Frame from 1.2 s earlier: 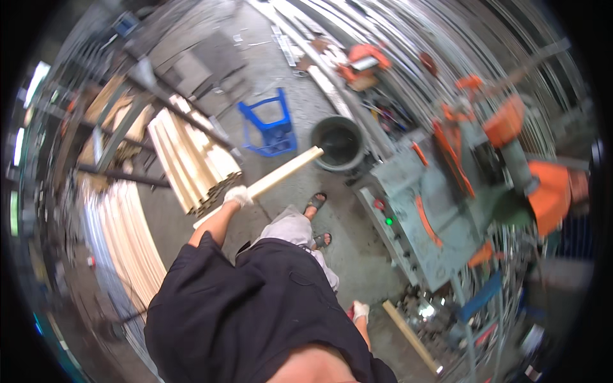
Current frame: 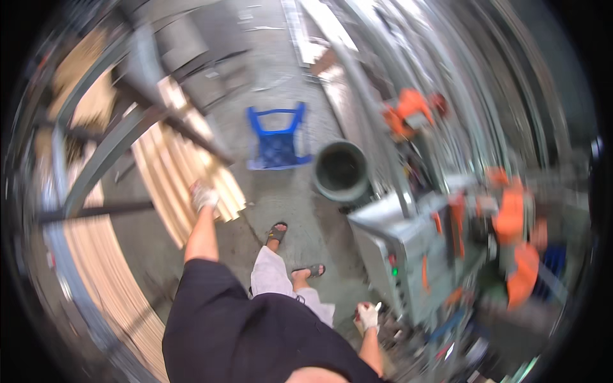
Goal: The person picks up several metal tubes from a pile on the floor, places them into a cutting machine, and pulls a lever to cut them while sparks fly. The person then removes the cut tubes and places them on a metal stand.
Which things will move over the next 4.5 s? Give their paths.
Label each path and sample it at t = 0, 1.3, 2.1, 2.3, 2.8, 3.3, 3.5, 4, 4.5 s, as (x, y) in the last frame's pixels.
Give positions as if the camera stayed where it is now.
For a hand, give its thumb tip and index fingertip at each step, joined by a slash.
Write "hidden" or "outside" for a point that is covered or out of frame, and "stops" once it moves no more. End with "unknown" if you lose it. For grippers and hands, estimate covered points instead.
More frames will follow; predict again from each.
pair of long cream-colored metal tubes: (388, 343) (388, 343) (394, 347) (411, 365) (421, 375) outside (485, 310) (467, 330) (467, 254)
left hand: (213, 186)/(199, 180) (357, 312)/(360, 308) (366, 319)/(370, 315) (383, 338)/(385, 333) (367, 312)/(378, 296) (420, 343)/(435, 329) (463, 342)/(477, 311) (386, 160)/(381, 153) (423, 160)/(421, 162)
right hand: (358, 304)/(356, 307) (309, 345)/(308, 343) (313, 350)/(311, 348) (352, 351)/(350, 346) (401, 357)/(400, 354) (438, 380)/(443, 380) (433, 362)/(440, 362) (442, 309)/(443, 307) (447, 293)/(460, 294)

